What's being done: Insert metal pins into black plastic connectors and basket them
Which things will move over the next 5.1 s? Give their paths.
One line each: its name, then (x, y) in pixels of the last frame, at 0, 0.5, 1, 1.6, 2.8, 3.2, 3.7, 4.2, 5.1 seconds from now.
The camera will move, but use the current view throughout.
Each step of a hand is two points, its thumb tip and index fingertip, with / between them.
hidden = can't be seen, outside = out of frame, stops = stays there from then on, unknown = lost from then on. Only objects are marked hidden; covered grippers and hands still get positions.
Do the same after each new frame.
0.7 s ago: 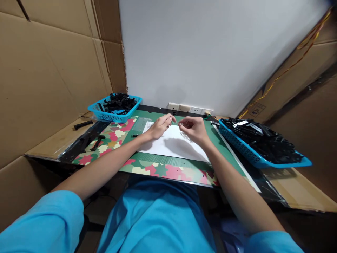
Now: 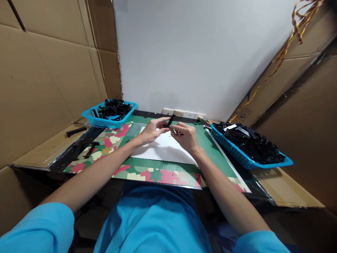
black plastic connector: (171, 121) (169, 123) (169, 123) (170, 128) (165, 124) (165, 130) (164, 132) (165, 128) (167, 127)
left hand: (170, 129)/(171, 118) (169, 131)/(171, 121) (169, 132)/(171, 123) (168, 126)/(168, 134) (166, 124)/(163, 129) (167, 123)/(166, 128) (167, 121)/(164, 128) (167, 123)/(166, 127) (175, 127)/(173, 129)
right hand: (171, 129)/(169, 131) (171, 131)/(170, 137) (170, 131)/(168, 137) (171, 129)/(168, 130) (168, 146)/(169, 146) (169, 144)/(170, 144) (165, 152)/(166, 152) (166, 141)/(168, 142) (174, 124)/(175, 127)

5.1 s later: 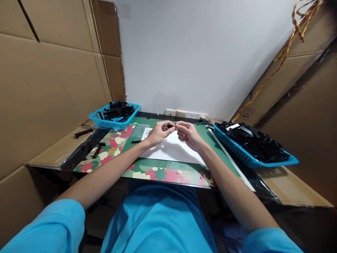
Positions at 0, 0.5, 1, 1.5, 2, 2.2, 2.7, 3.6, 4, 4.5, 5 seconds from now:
black plastic connector: (170, 127) (172, 128) (172, 131) (175, 122) (174, 122) (174, 123) (176, 127) (173, 134) (172, 138) stops
left hand: (178, 128)/(176, 129) (176, 130)/(174, 130) (175, 128)/(173, 131) (175, 128)/(173, 119) (175, 129)/(174, 120) (174, 129)/(175, 121) (175, 129)/(180, 128) (172, 137)/(172, 135) (170, 140)/(171, 139) (170, 141)/(169, 142) (170, 142)/(170, 143)
right hand: (177, 125)/(178, 127) (176, 127)/(175, 127) (176, 130)/(177, 131) (181, 129)/(178, 129) (179, 131)/(175, 130) (179, 132)/(176, 131) (176, 130)/(174, 131) (174, 134)/(174, 134) (173, 132)/(171, 134) (171, 129)/(173, 133) (172, 131)/(173, 136)

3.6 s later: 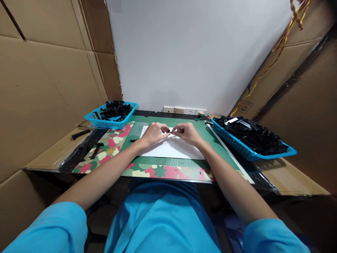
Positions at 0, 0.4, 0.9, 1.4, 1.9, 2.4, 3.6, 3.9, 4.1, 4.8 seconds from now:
black plastic connector: (172, 131) (170, 135) (171, 136) (169, 136) (168, 135) (201, 112) hidden hidden hidden hidden
black plastic connector: (134, 141) (134, 141) (134, 141) (134, 141) (134, 141) (134, 141) (134, 141) (134, 141) (134, 141) (160, 120)
left hand: (170, 134)/(170, 132) (169, 138)/(169, 136) (168, 138)/(168, 139) (169, 139)/(168, 140) (168, 138)/(167, 139) (199, 115)/(198, 111) (230, 98)/(228, 103) (166, 102)/(165, 104) (146, 132)/(144, 132) (160, 118)/(163, 111)
right hand: (172, 131)/(172, 131) (171, 129)/(169, 131) (169, 126)/(171, 130) (170, 128)/(171, 133) (170, 128)/(173, 134) (185, 119)/(182, 119) (180, 122)/(179, 125) (181, 123)/(180, 125) (181, 123)/(180, 126) (178, 120)/(177, 125)

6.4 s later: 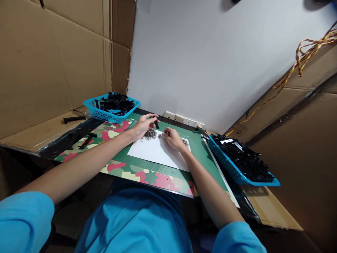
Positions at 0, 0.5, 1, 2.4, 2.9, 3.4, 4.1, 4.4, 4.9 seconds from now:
black plastic connector: (156, 124) (157, 127) (157, 130) (156, 138) (155, 138) (158, 136) (163, 129) (162, 129) (167, 122)
left hand: (157, 118)/(159, 116) (160, 120)/(161, 119) (163, 124)/(163, 123) (167, 132)/(163, 136) (164, 133)/(164, 134) (166, 131)/(164, 133) (164, 121)/(163, 125) (164, 123)/(163, 127) (165, 122)/(165, 122)
right hand: (163, 133)/(163, 134) (163, 132)/(165, 130) (163, 133)/(164, 133) (164, 129)/(166, 127) (165, 129)/(166, 128) (166, 128)/(167, 127) (169, 127)/(169, 129) (170, 127)/(169, 129) (171, 130)/(168, 131)

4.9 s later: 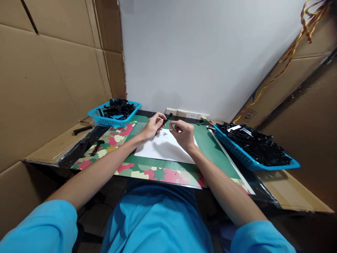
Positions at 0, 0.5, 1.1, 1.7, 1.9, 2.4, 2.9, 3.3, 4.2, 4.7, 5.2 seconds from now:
black plastic connector: (167, 119) (170, 119) (169, 120) (163, 128) (166, 128) (170, 132) (169, 136) (168, 136) (167, 135) (167, 134) (155, 118)
left hand: (165, 119)/(165, 119) (167, 123)/(167, 117) (166, 124)/(166, 118) (166, 123)/(165, 123) (167, 125)/(166, 127) (166, 134)/(168, 132) (164, 137)/(166, 136) (164, 138)/(167, 137) (164, 138)/(165, 140) (164, 137)/(166, 137) (158, 119)/(155, 118)
right hand: (172, 126)/(169, 127) (170, 127)/(168, 131) (169, 128)/(166, 132) (168, 129)/(166, 129) (169, 129)/(167, 131) (171, 134)/(169, 134) (173, 128)/(168, 129) (167, 126)/(168, 127) (165, 127)/(168, 130) (166, 125)/(169, 129) (165, 137)/(165, 138)

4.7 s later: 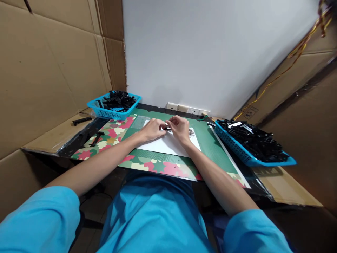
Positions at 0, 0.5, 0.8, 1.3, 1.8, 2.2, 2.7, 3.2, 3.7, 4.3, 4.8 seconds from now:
black plastic connector: (167, 128) (156, 112) (155, 110) (156, 109) (158, 110) (164, 115) (166, 116) (170, 125) (172, 126) (168, 123) (171, 132)
left hand: (164, 131)/(166, 131) (159, 113)/(156, 112) (159, 112)/(156, 110) (157, 113)/(154, 110) (160, 115)/(157, 113) (164, 119)/(163, 117) (165, 122)/(165, 121) (171, 121)/(170, 125) (171, 121)/(168, 125) (171, 124)/(171, 126) (172, 135)/(168, 132)
right hand: (167, 119)/(170, 123) (165, 131)/(166, 132) (163, 133)/(163, 134) (167, 129)/(165, 130) (178, 123)/(175, 124) (179, 129)/(179, 129) (178, 128)/(179, 129) (172, 121)/(173, 122) (171, 122)/(171, 122) (172, 123)/(173, 125) (177, 130)/(178, 130)

